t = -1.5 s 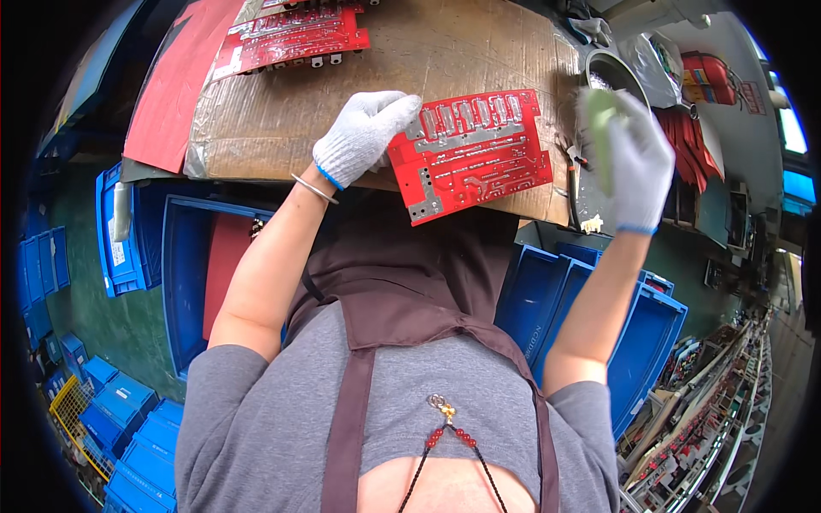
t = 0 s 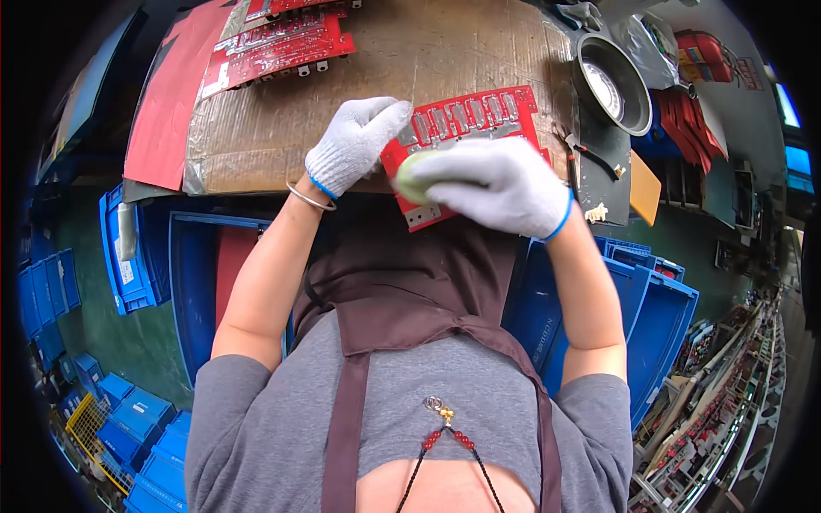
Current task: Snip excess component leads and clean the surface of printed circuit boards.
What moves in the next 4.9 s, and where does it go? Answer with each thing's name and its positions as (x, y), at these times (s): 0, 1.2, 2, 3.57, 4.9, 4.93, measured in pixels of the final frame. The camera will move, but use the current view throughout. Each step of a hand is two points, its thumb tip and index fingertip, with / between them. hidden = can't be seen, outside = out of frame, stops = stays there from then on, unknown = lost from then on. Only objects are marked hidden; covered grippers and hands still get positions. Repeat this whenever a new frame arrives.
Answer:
green scrub brush: (430, 177) (618, 93) (524, 159) (442, 195) (457, 188) (430, 199)
left hand: (400, 111)/(406, 124) (402, 111)/(402, 136) (397, 123)/(398, 138) (390, 117)/(394, 127) (388, 129)/(402, 125) (388, 128)/(402, 124)
right hand: (454, 184)/(432, 164) (613, 74)/(608, 64) (517, 163)/(525, 134) (433, 215)/(426, 184) (452, 198)/(436, 168) (430, 216)/(409, 190)

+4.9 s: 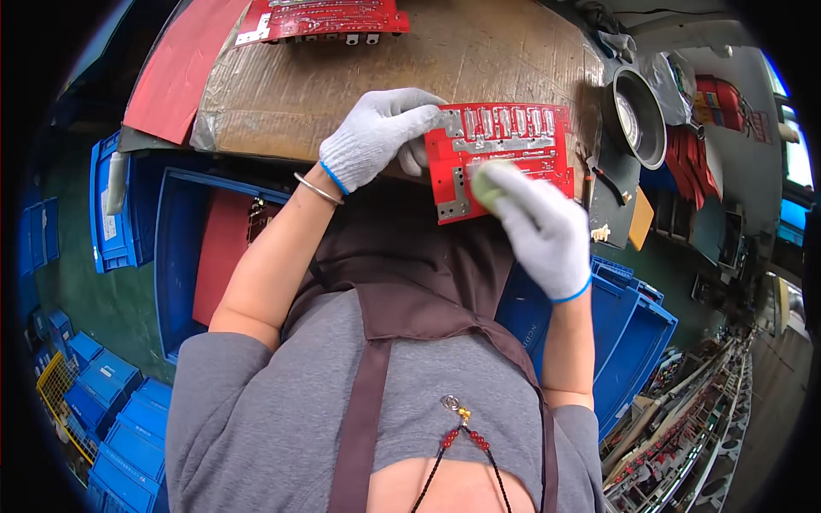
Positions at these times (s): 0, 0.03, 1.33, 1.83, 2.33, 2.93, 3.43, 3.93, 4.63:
green scrub brush: (495, 190) (466, 196) (458, 205) (518, 184) (508, 175) (508, 178) (542, 164) (447, 151) (566, 200)
red circuit board: (500, 156) (501, 157) (500, 160) (500, 160) (499, 158) (503, 158) (497, 160) (497, 157) (518, 168)
left hand: (429, 117)/(440, 116) (429, 117)/(440, 115) (433, 115)/(436, 116) (437, 115)/(441, 118) (437, 115)/(441, 116) (439, 113)/(441, 116) (436, 113)/(440, 117) (423, 116)/(427, 119) (485, 142)/(489, 131)
right hand: (487, 199)/(479, 167) (463, 213)/(448, 183) (472, 215)/(464, 182) (503, 236)/(472, 200) (492, 233)/(456, 192) (490, 232)/(459, 196) (526, 200)/(504, 166) (473, 165)/(458, 137) (578, 191)/(571, 166)

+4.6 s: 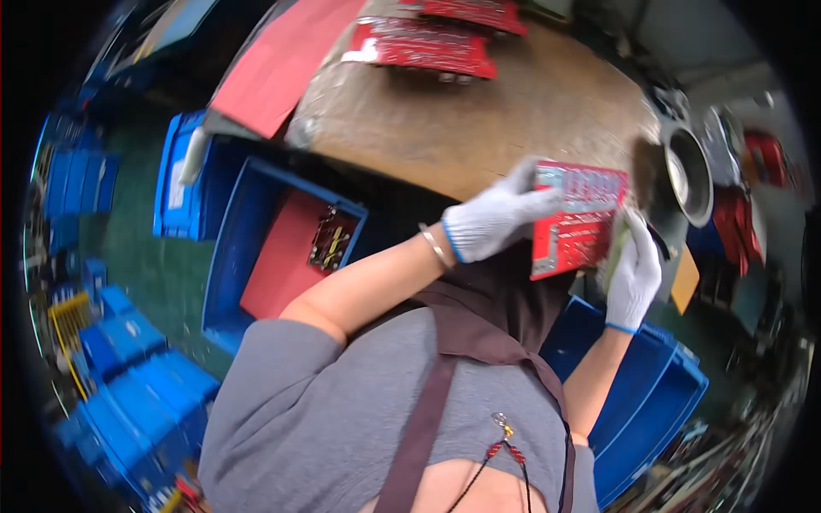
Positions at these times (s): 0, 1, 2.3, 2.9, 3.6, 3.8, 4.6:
green scrub brush: (617, 248) (626, 201) (663, 189) (672, 175) (580, 138) (517, 154) (524, 110)
red circuit board: (577, 215) (261, 230) (299, 228) stops
red circuit board: (421, 49) (421, 49) (421, 49) (465, 100) (523, 147) (550, 148) (545, 151)
left hand: (552, 186)/(556, 177) (232, 271)/(252, 236) (250, 137)/(257, 138) (383, 91)/(389, 89) (480, 141)/(490, 134) (476, 140)/(486, 132) (455, 124)/(508, 138)
right hand: (628, 240)/(623, 216) (640, 189)/(636, 162) (668, 199)/(681, 177) (676, 160)/(679, 153) (593, 140)/(593, 122) (531, 151)/(531, 128) (537, 105)/(531, 86)

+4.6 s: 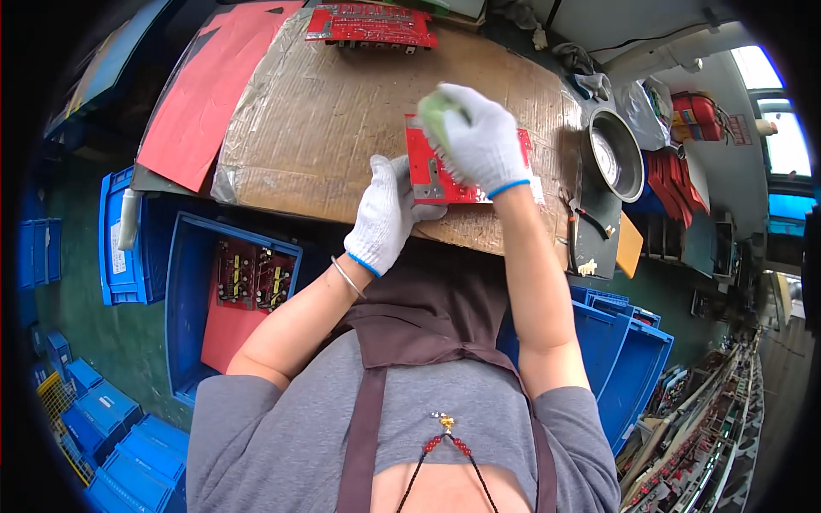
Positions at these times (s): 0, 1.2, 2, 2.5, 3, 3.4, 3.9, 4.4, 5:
green scrub brush: (439, 126) (419, 129) (428, 207) (520, 196) (536, 208) (526, 203) (489, 198) (433, 163) (474, 217)
red circuit board: (464, 162) (474, 171) (471, 171) (468, 176) (467, 180) (463, 176) stops
left hand: (372, 153)/(425, 155) (368, 148)/(424, 159) (364, 147)/(423, 162) (404, 175)/(415, 179) (404, 180)/(408, 177) (398, 181)/(403, 184) (399, 181)/(405, 188) (389, 179)/(398, 176) (394, 170)/(400, 171)
right hand: (452, 120)/(444, 100) (440, 119)/(434, 101) (455, 208)/(453, 179) (517, 202)/(520, 173) (529, 210)/(536, 184) (518, 204)/(527, 178) (488, 209)/(496, 178) (445, 172)/(446, 141) (489, 229)/(499, 200)

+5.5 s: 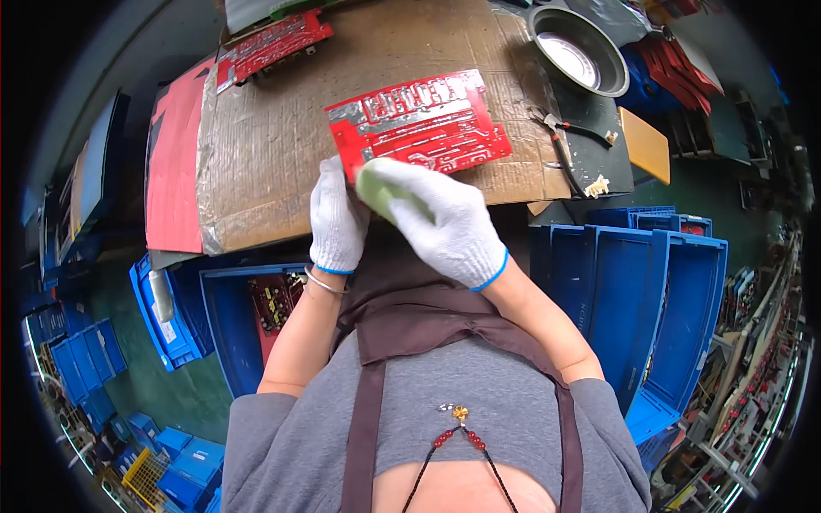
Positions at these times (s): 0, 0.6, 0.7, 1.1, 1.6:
green scrub brush: (389, 194) (353, 202) (407, 181) (361, 117) (382, 91)
left hand: (315, 163)/(358, 148) (282, 171)/(365, 148) (317, 167)/(365, 151) (365, 183)/(366, 162) (369, 183)/(371, 160)
right hand: (396, 202)/(381, 170) (382, 216)/(352, 189) (429, 188)/(408, 158) (382, 114)/(365, 86) (396, 88)/(385, 63)

